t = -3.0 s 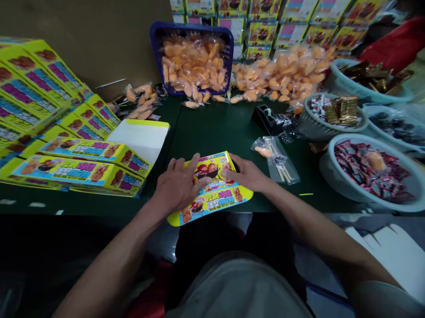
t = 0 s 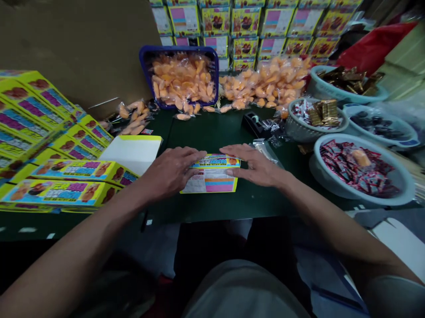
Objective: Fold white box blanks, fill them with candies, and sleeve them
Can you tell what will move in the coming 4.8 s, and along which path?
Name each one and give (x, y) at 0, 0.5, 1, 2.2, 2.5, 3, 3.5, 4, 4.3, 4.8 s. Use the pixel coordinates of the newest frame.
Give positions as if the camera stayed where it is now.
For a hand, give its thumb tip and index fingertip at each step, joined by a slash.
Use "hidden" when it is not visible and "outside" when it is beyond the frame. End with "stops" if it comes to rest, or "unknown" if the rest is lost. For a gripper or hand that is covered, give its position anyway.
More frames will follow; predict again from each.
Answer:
yellow printed candy box: (211, 172) (206, 177) (207, 178) (211, 173) (210, 173) (211, 174) (207, 175) (202, 179) stops
left hand: (198, 168)/(206, 154) (189, 184)/(205, 168) (189, 184)/(205, 167) (193, 181)/(200, 162) (194, 180)/(199, 161) (194, 180)/(200, 161) (189, 183)/(196, 160) (161, 175)/(167, 173) (167, 169)/(173, 167) (167, 171)/(163, 169)
right hand: (227, 172)/(219, 153) (231, 183)/(218, 164) (229, 176)/(227, 153) (238, 156)/(236, 155) (240, 158)/(236, 155) (241, 183)/(237, 165) (230, 177)/(219, 162) stops

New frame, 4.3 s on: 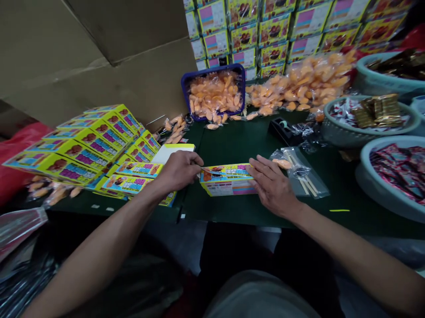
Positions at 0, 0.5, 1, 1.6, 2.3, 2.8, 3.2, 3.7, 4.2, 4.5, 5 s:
yellow printed candy box: (228, 178) (228, 177) (228, 178) (228, 178) (233, 168) (229, 160) (232, 160) (232, 161) (233, 161) (233, 162) (226, 164)
piece of clear tape: hidden hidden hidden hidden hidden hidden hidden (292, 144) (300, 144) (266, 153) (228, 162)
left hand: (199, 170)/(203, 168) (198, 172)/(196, 170) (203, 199)/(200, 171) (213, 190)/(210, 165) (227, 168)/(234, 153) (224, 162)/(231, 149) (225, 165)/(232, 151) (225, 163)/(232, 148) (226, 164)/(234, 151) (225, 166)/(235, 156) (225, 167)/(229, 162)
right hand: (254, 182)/(245, 166) (253, 182)/(244, 165) (250, 184)/(244, 165) (251, 182)/(242, 169) (243, 166)/(237, 152) unknown

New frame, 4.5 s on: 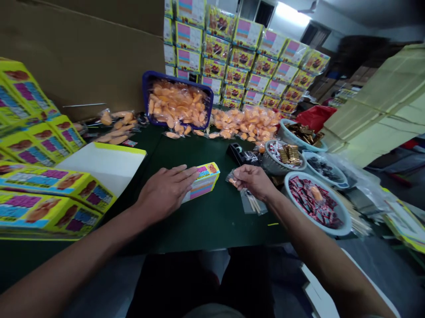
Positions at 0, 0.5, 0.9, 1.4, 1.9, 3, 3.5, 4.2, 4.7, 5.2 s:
yellow printed candy box: (197, 181) (190, 183) (191, 182) (194, 182) (196, 181) (191, 183) (196, 182) (195, 203) (209, 213) (201, 220)
piece of clear tape: (230, 176) (193, 181) (194, 181) (195, 186) (196, 191) (193, 183) (197, 184) hidden hidden hidden
left hand: (188, 186)/(200, 175) (189, 187)/(194, 181) (188, 186)/(194, 171) (188, 187)/(195, 178) (189, 186)/(196, 176) (189, 186)/(196, 174) (189, 187)/(197, 179) (191, 196)/(199, 184) (189, 232)/(211, 219) (184, 242)/(179, 212)
right hand: (234, 173)/(236, 175) (190, 179)/(195, 179) (196, 181)/(195, 182) (197, 186)/(195, 188) (194, 193)/(201, 195) (193, 184)/(193, 180) (193, 182)/(208, 180) (226, 204)/(229, 202) (232, 208)/(226, 195) (232, 210)/(228, 196)

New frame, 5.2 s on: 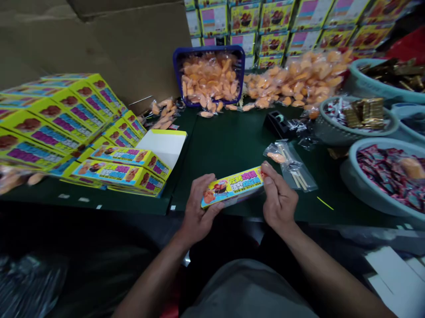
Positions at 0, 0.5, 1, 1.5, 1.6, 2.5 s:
yellow printed candy box: (234, 187) (228, 190) (231, 205) (235, 182) (235, 184) (204, 150)
left hand: (220, 204)/(213, 179) (217, 206)/(221, 190) (212, 190)/(213, 176) (193, 175)/(189, 162) (197, 185)/(192, 172) (185, 212)/(171, 198)
right hand: (266, 180)/(261, 166) (263, 185)/(260, 169) (258, 197)/(255, 173) (246, 218)/(238, 199) (245, 230)/(237, 205) (216, 165)/(226, 142)

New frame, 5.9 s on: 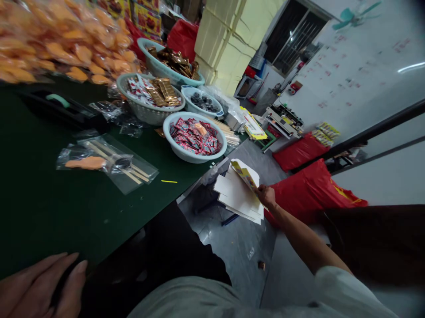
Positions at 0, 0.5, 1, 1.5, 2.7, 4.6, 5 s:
white die-cut box blank: (244, 179) (237, 188) (184, 198) hidden outside outside outside
right hand: (254, 188)/(258, 192) (241, 201)/(246, 204) unknown

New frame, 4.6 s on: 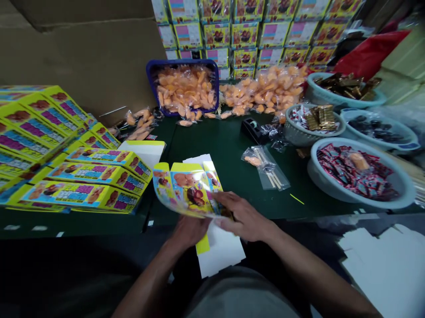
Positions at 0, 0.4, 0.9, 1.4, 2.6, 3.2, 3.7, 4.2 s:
white die-cut box blank: (196, 203) (223, 187) (224, 191) (215, 186) (219, 177) (215, 178) (208, 175) (206, 177)
left hand: (199, 198)/(198, 195) (182, 236)/(197, 214) (193, 222)/(193, 224) (197, 219)/(198, 217) (198, 216)/(202, 216) (204, 210)/(201, 199) (218, 216)/(226, 212) (220, 212)/(225, 212)
right hand: (214, 227)/(210, 197) (243, 203)/(243, 186) (238, 217)/(233, 203) (223, 204)/(225, 199) unknown

